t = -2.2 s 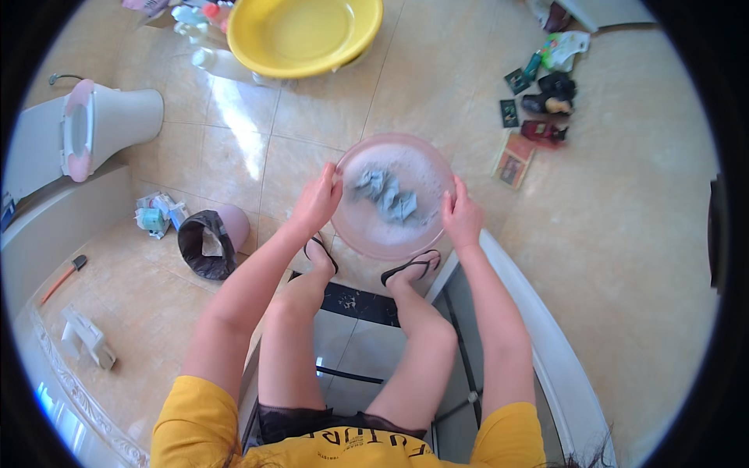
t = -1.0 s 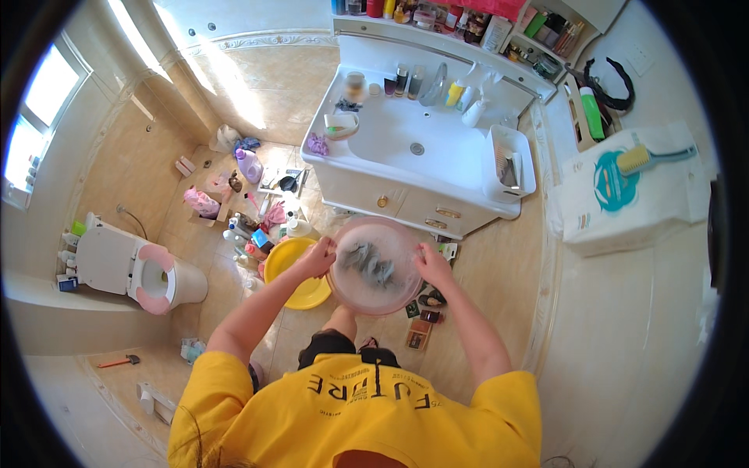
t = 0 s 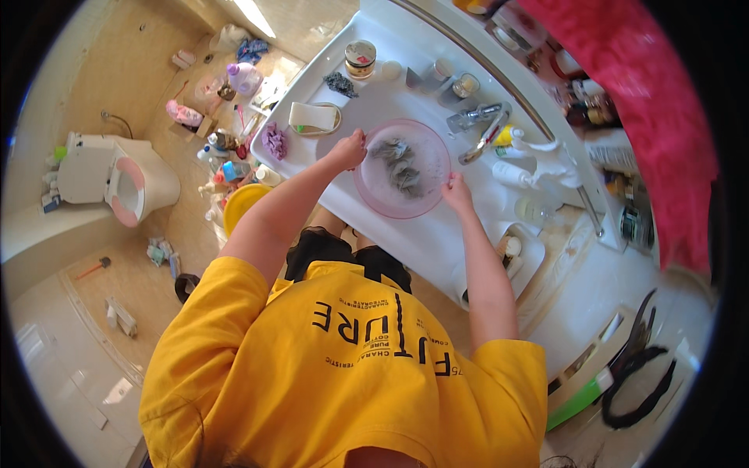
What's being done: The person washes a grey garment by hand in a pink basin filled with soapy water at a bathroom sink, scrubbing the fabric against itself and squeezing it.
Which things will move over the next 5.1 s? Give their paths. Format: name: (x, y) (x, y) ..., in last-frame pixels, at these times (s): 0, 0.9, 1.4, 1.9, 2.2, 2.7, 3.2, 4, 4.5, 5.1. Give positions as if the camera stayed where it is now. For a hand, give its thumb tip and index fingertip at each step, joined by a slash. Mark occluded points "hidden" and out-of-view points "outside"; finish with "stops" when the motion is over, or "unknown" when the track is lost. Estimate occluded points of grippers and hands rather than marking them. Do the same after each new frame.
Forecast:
left hand: (363, 149)/(362, 142) (393, 158)/(389, 147) (383, 144)/(395, 154) (395, 154)/(403, 161) (390, 155)/(393, 162) (390, 159)/(379, 166) (388, 144)/(402, 161) (395, 162)/(389, 164) (396, 158)/(388, 167) (401, 155)/(407, 164)
right hand: (444, 182)/(452, 174) (403, 170)/(402, 151) (394, 176)/(390, 165) (392, 162)/(393, 158) (418, 160)/(418, 154) (412, 175)/(405, 166) (381, 177)/(380, 164) (418, 166)/(418, 151) (411, 170)/(406, 165) (387, 170)/(385, 172)

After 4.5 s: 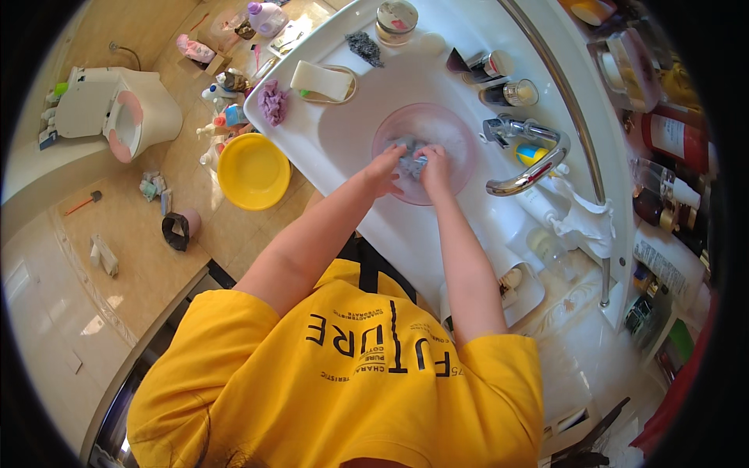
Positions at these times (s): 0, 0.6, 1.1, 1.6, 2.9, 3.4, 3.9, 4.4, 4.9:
grey garment: (411, 159) (408, 153) (413, 155) (410, 163) (418, 160) (436, 162) (407, 156) (408, 157) (404, 169)
left hand: (407, 145)/(397, 150) (413, 145)/(418, 155) (404, 141)/(397, 143) (406, 150)/(394, 151) (412, 177)/(416, 155) (393, 147)/(390, 146) (393, 168)/(395, 168) (401, 129)/(416, 145) (410, 141)/(422, 151)
right hand: (423, 160)/(418, 153) (391, 164)/(388, 167) (432, 153)/(426, 147) (429, 167)/(423, 158) (435, 165)/(435, 156) (478, 170)/(485, 170) (413, 176)/(406, 159) (400, 169)/(409, 157) (413, 151)/(415, 147)

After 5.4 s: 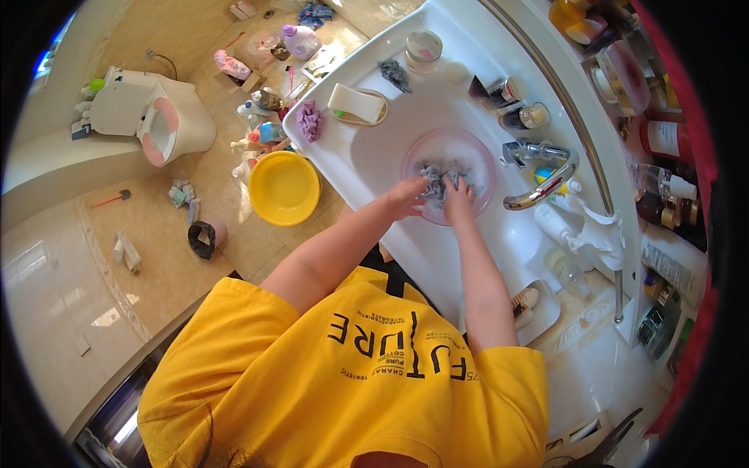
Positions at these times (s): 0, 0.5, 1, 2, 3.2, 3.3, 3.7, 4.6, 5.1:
left hand: (429, 179)/(424, 181) (429, 158)/(437, 170) (439, 169)/(448, 175) (433, 166)/(434, 175) (425, 180)/(429, 185) (424, 180)/(428, 185) (429, 172)/(431, 178) (437, 165)/(441, 170) (423, 178)/(430, 183)
right hand: (449, 197)/(448, 181) (440, 186)/(434, 180) (442, 179)/(441, 169) (448, 189)/(444, 181) (434, 203)/(434, 182) (432, 205)/(435, 183) (451, 185)/(450, 179) (471, 177)/(471, 168) (441, 206)/(439, 185)

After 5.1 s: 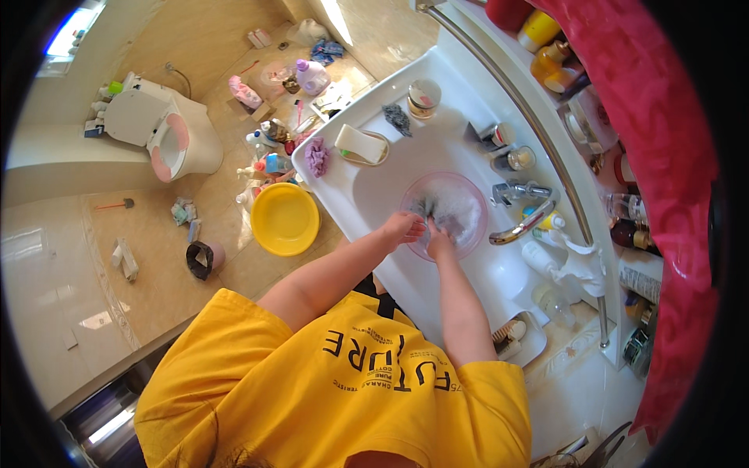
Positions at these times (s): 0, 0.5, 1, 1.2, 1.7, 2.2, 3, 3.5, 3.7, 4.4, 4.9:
left hand: (415, 216)/(422, 220) (417, 192)/(430, 207) (422, 197)/(433, 210) (425, 202)/(433, 210) (417, 214)/(418, 215) (418, 208)/(415, 214) (433, 206)/(443, 214) (432, 213)/(430, 213) (428, 217)/(429, 220) (433, 197)/(440, 211) (439, 210)/(445, 216)
right hand: (432, 243)/(431, 223) (433, 230)/(427, 215) (430, 223)/(427, 213) (445, 214)/(442, 204) (441, 231)/(440, 209) (441, 225)/(439, 211) (433, 219)/(436, 207) (448, 225)/(451, 208) (436, 241)/(435, 223) (420, 235)/(418, 224) (447, 212)/(444, 203)

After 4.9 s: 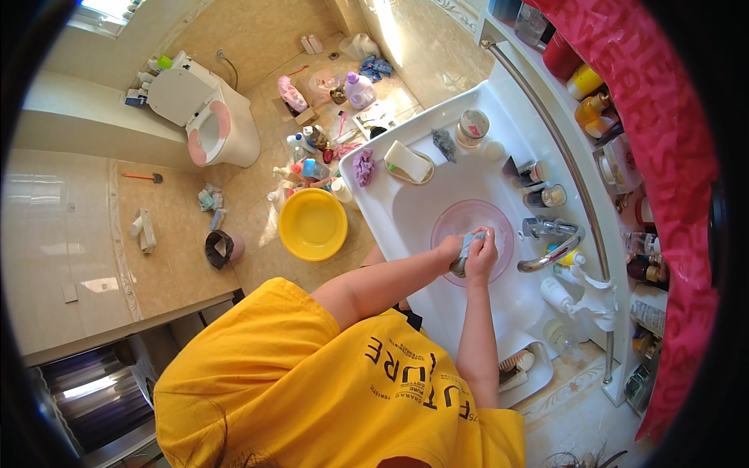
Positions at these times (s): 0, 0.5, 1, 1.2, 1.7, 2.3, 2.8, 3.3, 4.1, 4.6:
left hand: (472, 237)/(476, 244) (458, 238)/(456, 242) (460, 220)/(461, 230) (463, 217)/(470, 236) (470, 224)/(477, 239) (466, 252)/(463, 246) (454, 235)/(450, 234) (450, 241)/(451, 245) (463, 217)/(464, 241) (465, 230)/(468, 241)
right hand: (480, 240)/(479, 231) (465, 266)/(468, 246) (465, 244)/(468, 237) (455, 248)/(459, 242) (468, 241)/(468, 238) (484, 249)/(481, 242) (502, 270)/(506, 262) (453, 272)/(456, 254) (450, 252)/(458, 243) (483, 239)/(480, 242)

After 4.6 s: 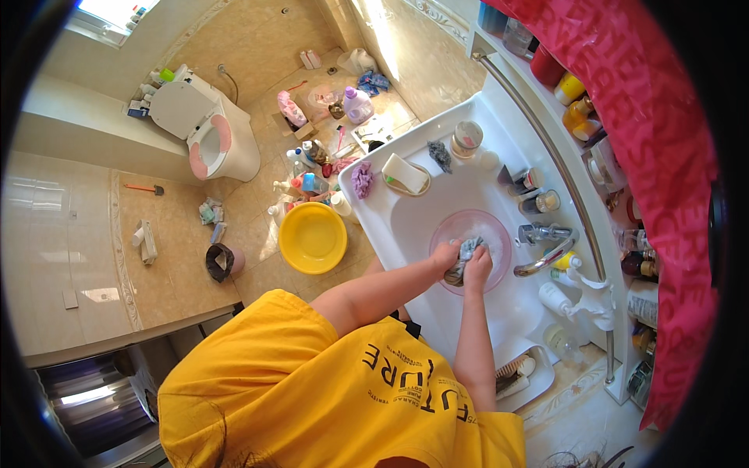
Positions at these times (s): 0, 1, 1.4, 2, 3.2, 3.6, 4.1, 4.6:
grey garment: (463, 259) (459, 256) (444, 259) (456, 256) (456, 255) (452, 255) (455, 252) (466, 254)
left hand: (460, 238)/(463, 249) (450, 247)/(451, 252) (456, 221)/(465, 244) (462, 234)/(468, 246) (452, 240)/(450, 248) (458, 224)/(466, 245) (457, 230)/(461, 245) (458, 245)/(456, 247)
right hand: (478, 246)/(475, 250) (473, 265)/(470, 252) (449, 267)/(443, 260) (461, 247)/(459, 241) (467, 267)/(469, 250) (445, 266)/(445, 254) (462, 250)/(463, 243) (477, 256)/(482, 246)

